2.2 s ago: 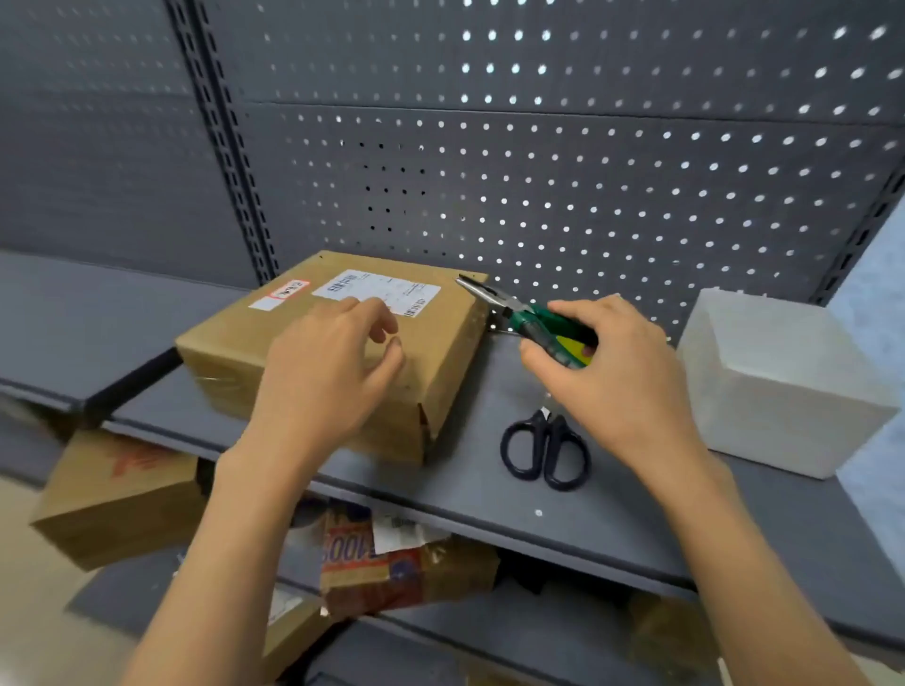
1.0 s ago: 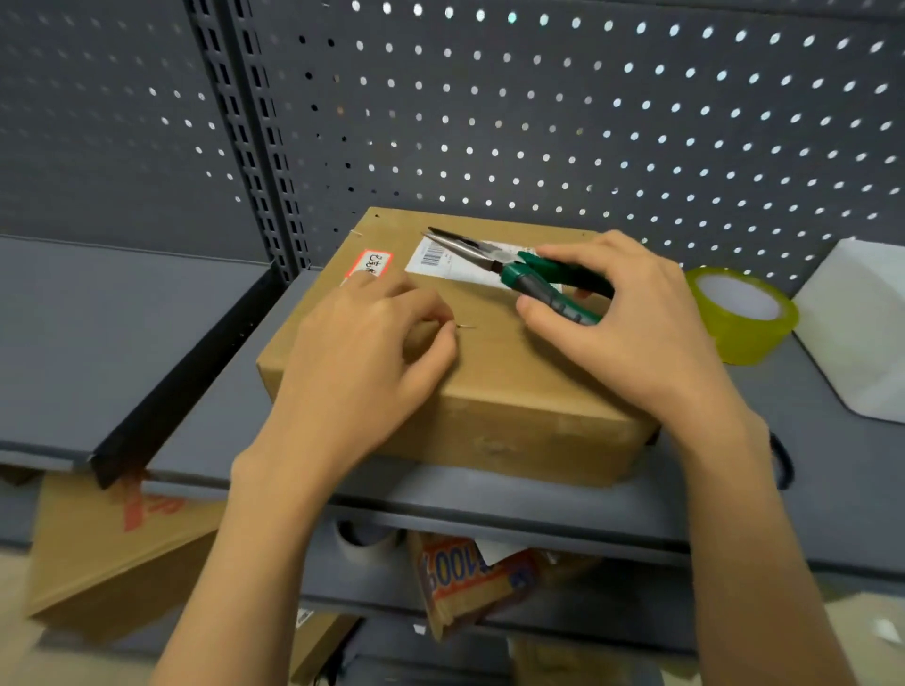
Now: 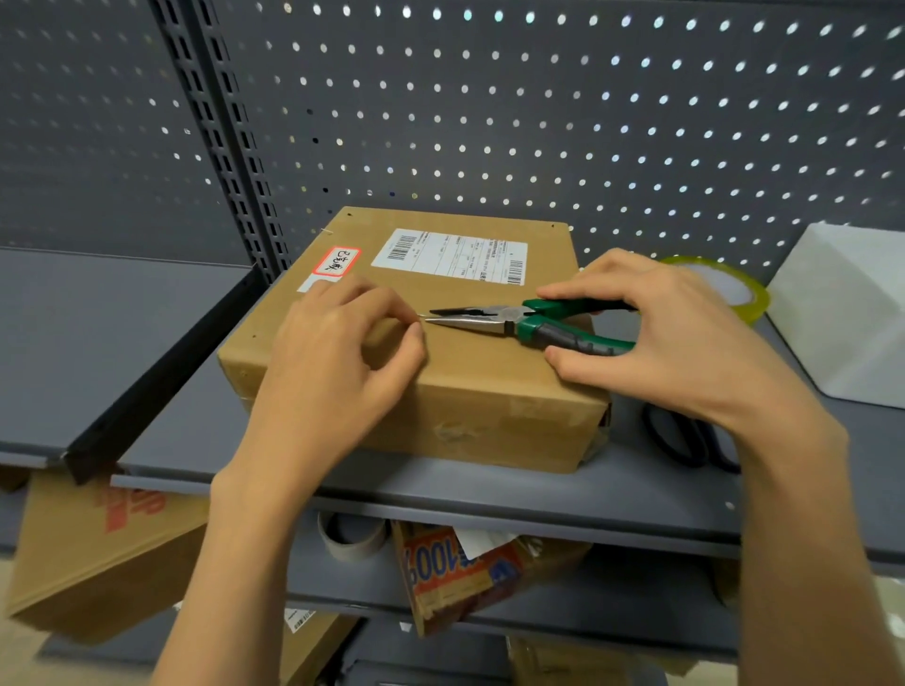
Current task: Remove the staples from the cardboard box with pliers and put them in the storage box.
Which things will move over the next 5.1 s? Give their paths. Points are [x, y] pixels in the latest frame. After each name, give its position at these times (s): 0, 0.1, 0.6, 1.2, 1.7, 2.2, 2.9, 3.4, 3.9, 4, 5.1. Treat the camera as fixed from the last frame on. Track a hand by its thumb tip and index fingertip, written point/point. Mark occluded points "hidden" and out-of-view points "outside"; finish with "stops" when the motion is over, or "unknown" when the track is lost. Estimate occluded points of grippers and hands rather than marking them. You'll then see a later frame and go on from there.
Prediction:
green-handled needle-nose pliers: [523, 321] [518, 319] [516, 319] [517, 323] [522, 316] [594, 272] outside outside outside outside [725, 278]
small metal staple: [424, 317] [424, 317] [422, 318] [420, 315] [423, 298] [501, 210] outside outside hidden hidden hidden
left hand: [416, 323]/[414, 330] [417, 324]/[415, 331] [414, 324]/[414, 331] [415, 323]/[413, 330] [414, 323]/[412, 329] [495, 267]/[489, 275] [860, 301]/[819, 302] outside outside/[904, 328] outside/[902, 330] [613, 301]/[587, 306]
right hand: [548, 354]/[520, 290] [542, 351]/[518, 290] [545, 347]/[507, 286] [542, 348]/[517, 293] [547, 341]/[524, 288] [607, 302]/[612, 242] outside outside outside outside [736, 310]/[729, 247]

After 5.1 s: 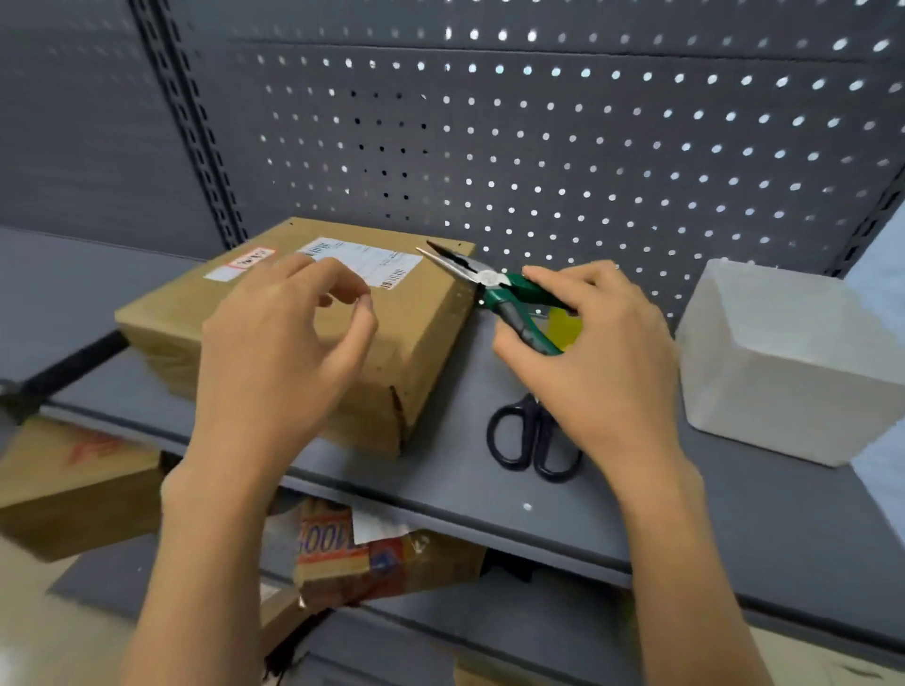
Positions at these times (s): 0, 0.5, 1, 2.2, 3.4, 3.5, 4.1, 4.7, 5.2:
green-handled needle-nose pliers: [499, 287] [314, 233] [294, 215] [260, 220] [270, 209] [273, 205] [269, 204] [626, 283] outside
small metal staple: [256, 235] [256, 235] [256, 235] [256, 235] [260, 216] [263, 210] [282, 178] [556, 217] [847, 271]
left hand: [364, 293]/[362, 299] [198, 235]/[209, 246] [188, 223]/[195, 235] [234, 246]/[242, 248] [234, 247]/[239, 250] [234, 246]/[238, 248] [234, 217]/[238, 221] [495, 285]/[485, 293] [717, 341]/[706, 345]
right hand: [494, 315]/[516, 262] [343, 260]/[369, 220] [324, 243]/[352, 213] [289, 236]/[295, 214] [298, 232]/[307, 209] [301, 226]/[312, 203] [308, 237]/[339, 207] [618, 316]/[641, 277] outside

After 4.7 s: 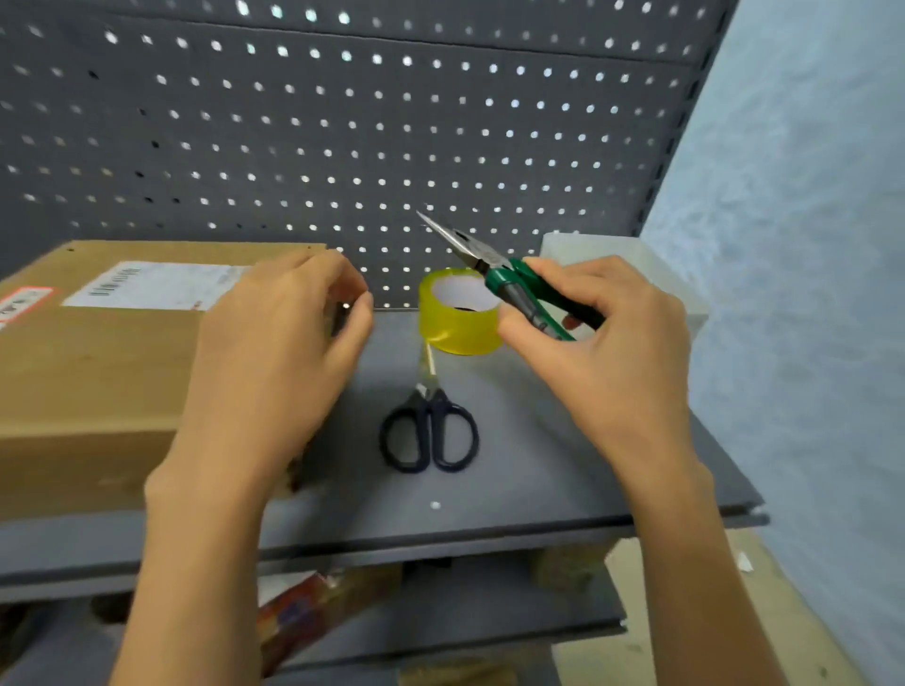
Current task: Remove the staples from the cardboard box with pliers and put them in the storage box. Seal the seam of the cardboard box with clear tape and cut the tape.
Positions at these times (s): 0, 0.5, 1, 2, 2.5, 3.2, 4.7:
green-handled needle-nose pliers: [502, 273] [719, 289] [685, 306] [553, 365] [527, 396] stops
flat cardboard box with labels: [134, 361] [134, 361] [134, 361] [134, 361] [134, 361] [144, 366] outside
small metal staple: [417, 212] [675, 233] hidden hidden hidden hidden hidden
left hand: [369, 292]/[359, 302] [577, 308]/[569, 314] [572, 307]/[565, 312] [482, 356]/[477, 361] [431, 394]/[421, 400] [103, 330]/[69, 287] outside
right hand: [498, 303]/[508, 261] [727, 310]/[726, 280] [688, 318]/[696, 287] [552, 366]/[568, 354] [514, 405]/[556, 411] [327, 330]/[370, 321] outside/[63, 187]

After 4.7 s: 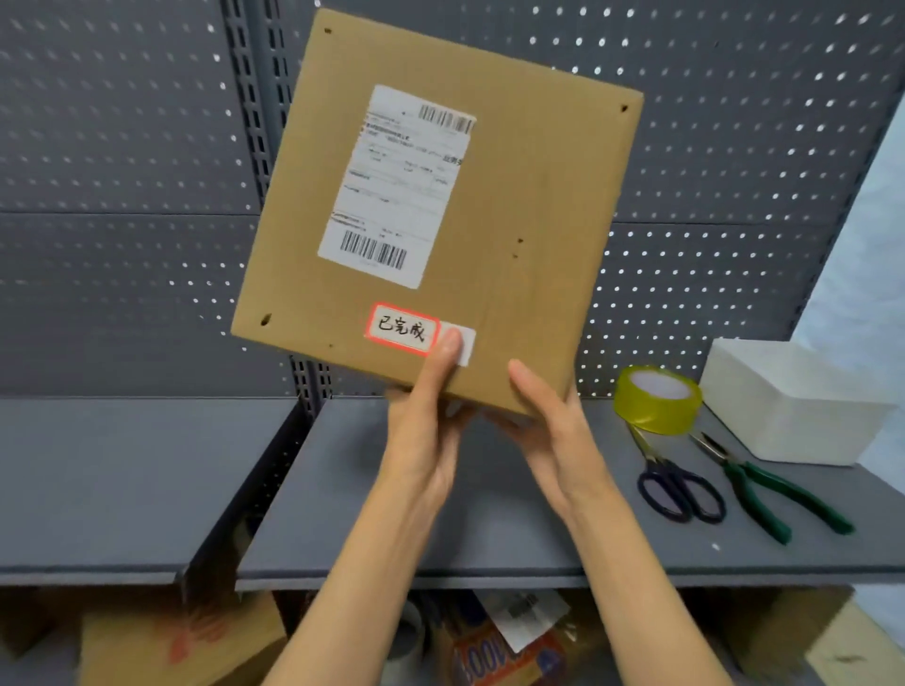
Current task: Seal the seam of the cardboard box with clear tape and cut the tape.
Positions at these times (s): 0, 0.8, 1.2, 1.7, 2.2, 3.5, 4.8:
flat cardboard box with labels: [438, 219] [470, 276] [449, 309] [464, 403] [467, 433] [477, 438] [477, 438]
yellowish roll of clear tape: [658, 399] [658, 399] [658, 399] [658, 399] [658, 399] [658, 399] [745, 345]
left hand: [464, 339]/[453, 319] [348, 347]/[344, 292] [307, 331]/[354, 327] [350, 364]/[380, 383] [367, 405]/[395, 416] [716, 391]/[696, 380] [761, 337]/[749, 338]
right hand: [511, 378]/[518, 323] [578, 384]/[572, 346] [604, 329]/[572, 295] [605, 379]/[555, 386] [585, 426]/[549, 417] [806, 387]/[818, 395] [790, 324]/[781, 300]

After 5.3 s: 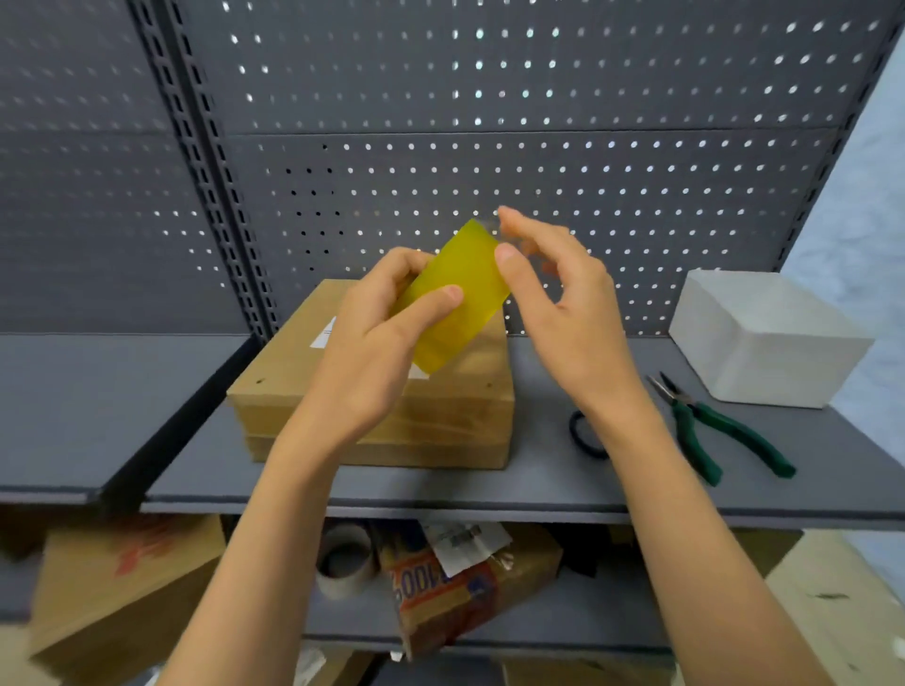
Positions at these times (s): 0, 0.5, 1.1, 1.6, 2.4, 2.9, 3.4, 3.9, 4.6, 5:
yellowish roll of clear tape: [455, 296] [380, 317] [353, 391] [251, 473] [244, 510] [251, 492] [249, 491] [221, 488] [235, 483] [217, 491]
left hand: [460, 285]/[457, 285] [359, 313]/[363, 311] [360, 358]/[334, 370] [222, 445]/[249, 428] [199, 443]/[243, 449] [199, 421]/[250, 431] [196, 416]/[241, 425] [193, 416]/[247, 430] [219, 418]/[254, 431] [218, 418]/[237, 446]
right hand: [501, 246]/[495, 205] [408, 257]/[403, 252] [384, 292]/[388, 305] [269, 354]/[281, 368] [230, 345]/[243, 353] [240, 348]/[253, 353] [251, 360]/[250, 348] [240, 340]/[233, 350] [253, 377]/[248, 358] [252, 376]/[249, 356]

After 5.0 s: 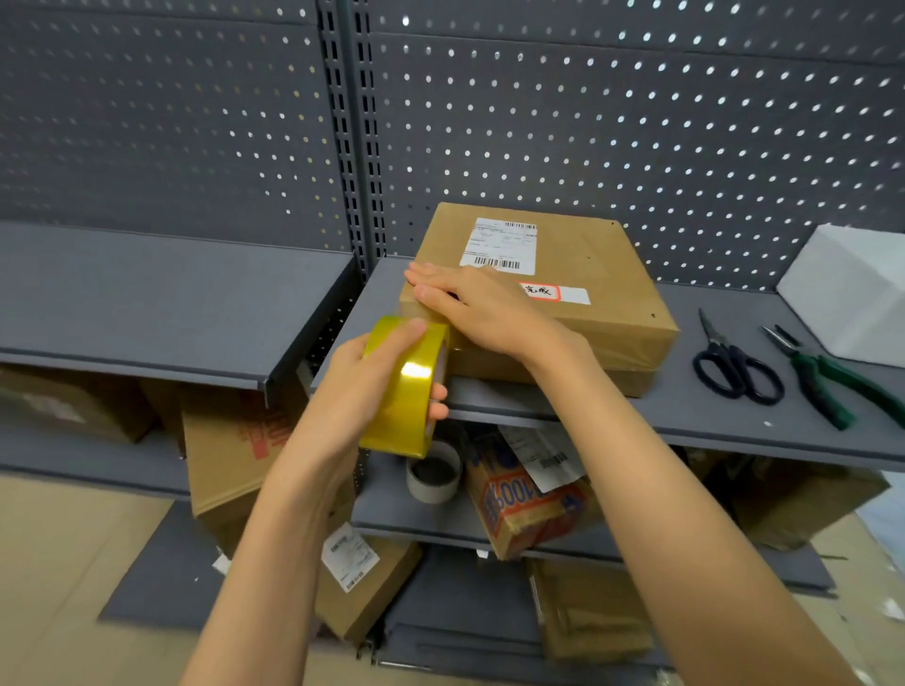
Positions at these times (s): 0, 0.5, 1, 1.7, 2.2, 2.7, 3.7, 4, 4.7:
yellowish roll of clear tape: [404, 386] [402, 421] [396, 445] [398, 444] [398, 444] [394, 440] [395, 441] [395, 433] [395, 430]
left hand: [429, 316]/[439, 345] [428, 342]/[424, 377] [420, 368]/[388, 365] [418, 366]/[395, 339] [399, 358]/[391, 340] [403, 354]/[407, 352] [396, 345]/[404, 360] [406, 339]/[407, 362] [404, 344]/[404, 364]

